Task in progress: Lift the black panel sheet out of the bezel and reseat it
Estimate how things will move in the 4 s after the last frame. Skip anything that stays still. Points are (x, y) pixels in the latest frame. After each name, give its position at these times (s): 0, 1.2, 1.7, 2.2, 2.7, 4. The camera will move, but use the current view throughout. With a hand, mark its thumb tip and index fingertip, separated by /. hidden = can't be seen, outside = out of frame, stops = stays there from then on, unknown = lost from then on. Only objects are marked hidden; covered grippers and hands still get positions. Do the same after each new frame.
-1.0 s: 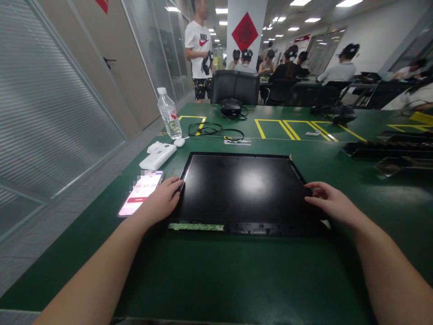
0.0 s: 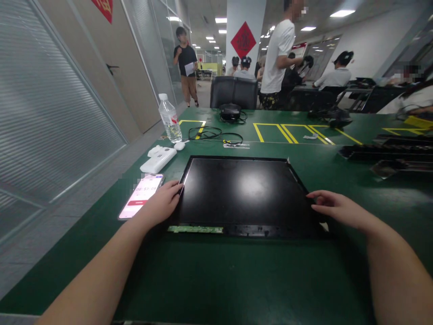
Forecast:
left hand: (180, 194)/(186, 187) (177, 191)/(185, 183) (178, 191)/(183, 188) (175, 183)/(177, 176) (186, 188)/(178, 175) (181, 182)/(186, 182)
right hand: (309, 207)/(305, 200) (308, 198)/(298, 191) stops

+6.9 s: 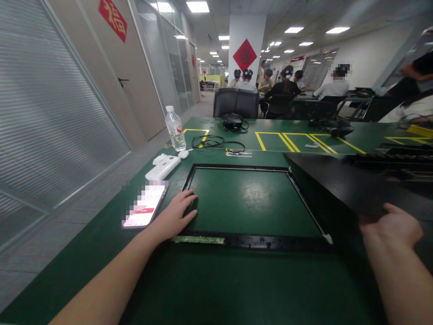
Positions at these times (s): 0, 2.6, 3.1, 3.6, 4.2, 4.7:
black panel sheet: (365, 185) (324, 175) (269, 187) (242, 189) (228, 187) (231, 188)
left hand: (197, 211)/(198, 199) (196, 203)/(197, 190) (166, 177)/(190, 178) (160, 185)/(173, 171) (153, 186)/(167, 169) (169, 189)/(180, 176)
right hand: (375, 209)/(392, 205) (350, 196)/(359, 192) (349, 199)/(351, 194) (314, 197)/(308, 199) (306, 202)/(302, 194) (312, 201)/(309, 194)

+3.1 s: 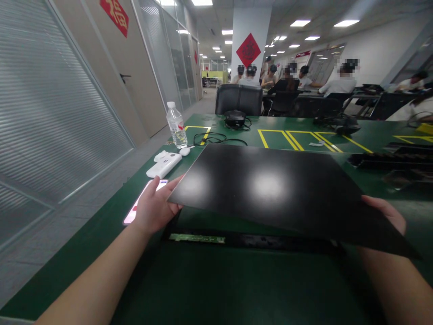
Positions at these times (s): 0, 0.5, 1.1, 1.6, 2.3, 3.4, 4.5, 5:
black panel sheet: (272, 186) (244, 188) (230, 185) (232, 186) (234, 187) (238, 188) (240, 190) (241, 191)
left hand: (165, 174)/(191, 175) (160, 182)/(173, 168) (152, 183)/(167, 166) (169, 187)/(180, 173) (174, 190)/(183, 172) (181, 192)/(189, 177) (182, 191)/(193, 177) (182, 187)/(189, 181)
right hand: (356, 200)/(358, 195) (318, 197)/(312, 199) (310, 201)/(306, 194) (316, 201)/(313, 194) stops

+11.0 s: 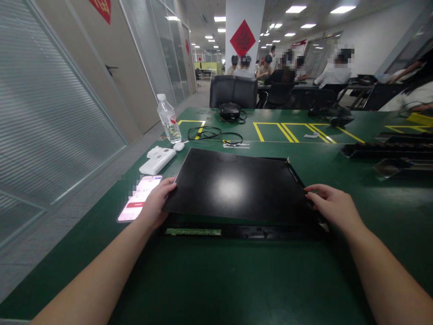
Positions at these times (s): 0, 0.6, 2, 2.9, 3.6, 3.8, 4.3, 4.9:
left hand: (180, 185)/(183, 179) (183, 183)/(181, 182) (182, 185)/(183, 181) (182, 184)/(183, 176) (183, 186)/(184, 177) (182, 188)/(184, 179) (184, 192)/(184, 185) (186, 194)/(184, 189)

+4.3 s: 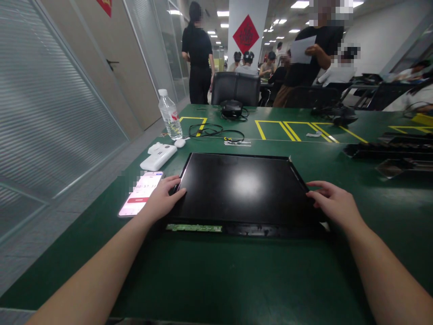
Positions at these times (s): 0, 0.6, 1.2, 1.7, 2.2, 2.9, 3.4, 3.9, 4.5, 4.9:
left hand: (185, 188)/(185, 182) (187, 191)/(185, 185) (187, 192)/(185, 186) (188, 193)/(186, 185) (190, 214)/(195, 196) (185, 219)/(197, 204) (186, 218)/(195, 210) (180, 191)/(182, 187) (179, 194)/(185, 189) (178, 195)/(184, 189)

